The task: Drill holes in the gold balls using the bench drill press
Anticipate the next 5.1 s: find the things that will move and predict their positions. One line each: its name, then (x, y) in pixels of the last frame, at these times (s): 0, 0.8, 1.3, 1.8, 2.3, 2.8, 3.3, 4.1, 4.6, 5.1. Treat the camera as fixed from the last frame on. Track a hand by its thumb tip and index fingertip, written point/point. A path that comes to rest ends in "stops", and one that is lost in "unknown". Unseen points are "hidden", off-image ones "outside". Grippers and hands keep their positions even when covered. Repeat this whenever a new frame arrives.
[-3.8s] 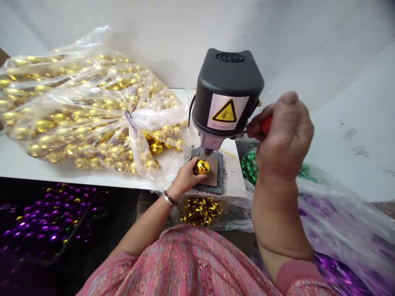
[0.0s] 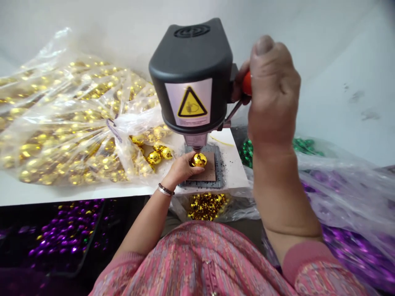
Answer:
drill press lever with red knob: (248, 83) (241, 162) (239, 164) (235, 165) (241, 159) (246, 97) (247, 96) (243, 80) (245, 77) (243, 104)
faceted gold ball: (199, 160) (193, 163) (192, 164) (188, 166) (189, 167) (182, 196) hidden hidden hidden hidden
faceted gold ball: (167, 153) (167, 153) (167, 153) (167, 153) (167, 153) (167, 153) (167, 154) (180, 169) (191, 160) (198, 161)
left hand: (202, 168)/(200, 154) (202, 169)/(201, 156) (203, 170)/(200, 155) (203, 169)/(200, 156) (204, 169)/(200, 156) (203, 194)/(201, 170) (161, 160)/(166, 149) (177, 174)/(179, 157) (196, 161)/(193, 157) (202, 167)/(198, 154)
right hand: (260, 37)/(247, 82) (243, 157)/(229, 166) (242, 163)/(230, 168) (240, 169)/(229, 171) (257, 140)/(234, 155) (269, 31)/(247, 85) (266, 42)/(247, 85) (253, 23)/(244, 75) (257, 26)/(242, 71) unknown

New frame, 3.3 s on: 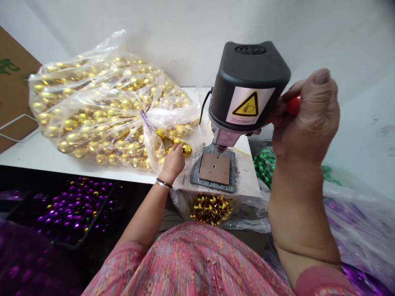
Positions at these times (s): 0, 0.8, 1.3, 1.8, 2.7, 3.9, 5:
drill press lever with red knob: (294, 104) (290, 92) (291, 90) (286, 111) (278, 153) (263, 167) (285, 128)
faceted gold ball: (186, 150) (200, 165) (210, 159) (215, 162) (216, 162) (216, 163) (91, 37)
left hand: (180, 154)/(185, 146) (197, 168)/(199, 154) (215, 160)/(210, 157) (217, 168)/(215, 155) (218, 171)/(217, 157) (219, 171)/(217, 157) unknown
right hand: (327, 63)/(294, 96) (314, 47)/(291, 87) (314, 49)/(289, 84) unknown

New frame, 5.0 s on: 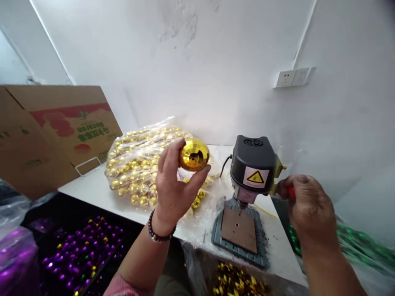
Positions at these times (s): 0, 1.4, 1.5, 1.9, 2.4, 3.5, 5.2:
drill press lever with red knob: (291, 193) (286, 174) (287, 175) (287, 176) hidden (291, 176) (285, 164)
faceted gold ball: (194, 155) (152, 119) (153, 126) (153, 134) (220, 208) hidden hidden
faceted gold ball: (195, 202) (195, 202) (195, 202) (195, 202) hidden (205, 201) (237, 218)
left hand: (204, 168)/(183, 140) (188, 136)/(113, 76) (189, 142)/(108, 84) (186, 147)/(110, 99) (222, 227)/(219, 194) (208, 209)/(205, 197) (242, 227)/(237, 210)
right hand: (295, 176)/(281, 188) (288, 156)/(279, 170) stops

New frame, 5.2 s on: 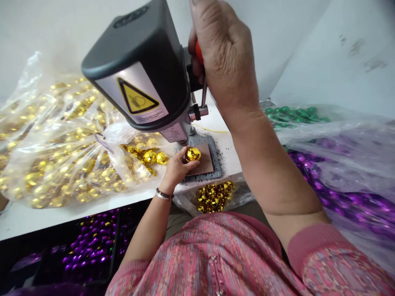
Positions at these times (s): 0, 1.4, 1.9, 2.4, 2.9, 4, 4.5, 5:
drill press lever with red knob: (199, 51) (213, 154) (214, 157) (214, 153) (208, 95) (206, 106) (204, 103) (199, 50)
faceted gold ball: (193, 155) (198, 155) (199, 155) (199, 155) (199, 172) hidden hidden hidden
faceted gold ball: (162, 158) (162, 158) (162, 158) (162, 158) (162, 158) (161, 158) (185, 156) (190, 155)
left hand: (198, 160)/(191, 147) (201, 163)/(195, 148) (201, 163)/(195, 149) (201, 163)/(195, 150) (201, 186)/(195, 164) (165, 158)/(164, 156) (191, 158)/(184, 152) unknown
right hand: outside/(199, 45) (216, 144)/(211, 151) (225, 150)/(215, 155) (222, 133)/(214, 147) (207, 27)/(204, 86) (210, 53)/(209, 100) unknown

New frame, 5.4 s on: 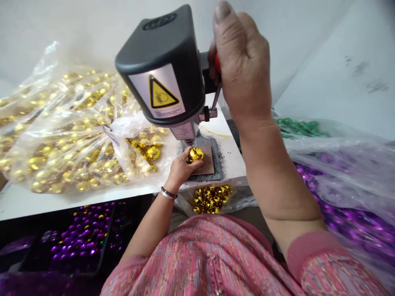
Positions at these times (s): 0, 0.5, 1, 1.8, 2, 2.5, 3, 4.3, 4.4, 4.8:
drill press lever with red knob: (218, 62) (222, 142) (223, 151) (224, 154) (225, 154) (223, 105) (221, 111) (223, 109) (223, 113) (228, 146)
faceted gold ball: (196, 155) (197, 155) (197, 156) (197, 156) (197, 156) (196, 171) hidden hidden hidden hidden
faceted gold ball: (153, 153) (153, 153) (153, 153) (153, 153) (153, 153) (153, 153) (153, 152) (196, 156) stops
left hand: (201, 161)/(193, 147) (202, 162)/(197, 149) (202, 162)/(197, 150) (202, 163)/(197, 149) (202, 163)/(197, 149) (201, 183)/(197, 162) (153, 152)/(152, 150) (200, 163)/(197, 149) stops
right hand: outside/(221, 53) (226, 122)/(221, 140) (228, 146)/(218, 154) (223, 154)/(220, 161) (223, 150)/(221, 159) (225, 58)/(223, 94) (226, 73)/(224, 97) (227, 74)/(218, 103) (225, 84)/(220, 109) (221, 141)/(218, 151)

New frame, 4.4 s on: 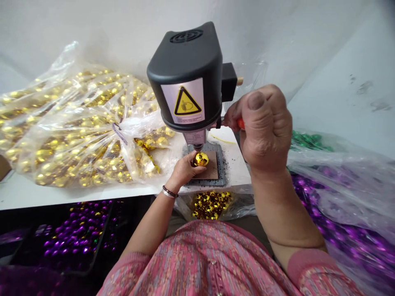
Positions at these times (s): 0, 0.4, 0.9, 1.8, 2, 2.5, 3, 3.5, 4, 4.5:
drill press lever with red knob: (241, 123) (242, 154) (238, 161) (242, 117) (241, 118) (240, 121) (241, 124) (242, 123) (240, 134) (238, 158)
faceted gold ball: (201, 160) (202, 160) (202, 161) (207, 203) hidden hidden hidden hidden hidden hidden
faceted gold ball: hidden hidden hidden hidden hidden (144, 163) (179, 159) (195, 158) (202, 160) (202, 161)
left hand: (205, 168)/(202, 153) (205, 168)/(202, 154) (205, 169)/(204, 154) (186, 173)/(185, 160) (160, 166)/(163, 160) (154, 172)/(152, 169) (181, 162)/(179, 150) (200, 161)/(197, 155) (206, 167)/(202, 152) (206, 168)/(202, 154)
right hand: (249, 98)/(237, 119) (236, 149)/(231, 158) (237, 162)/(228, 165) (264, 77)/(240, 105) (264, 78)/(241, 103) (258, 92)/(239, 110) (257, 98)/(240, 113) (257, 99)/(235, 112) (250, 114)/(236, 128) (244, 154)/(231, 160)

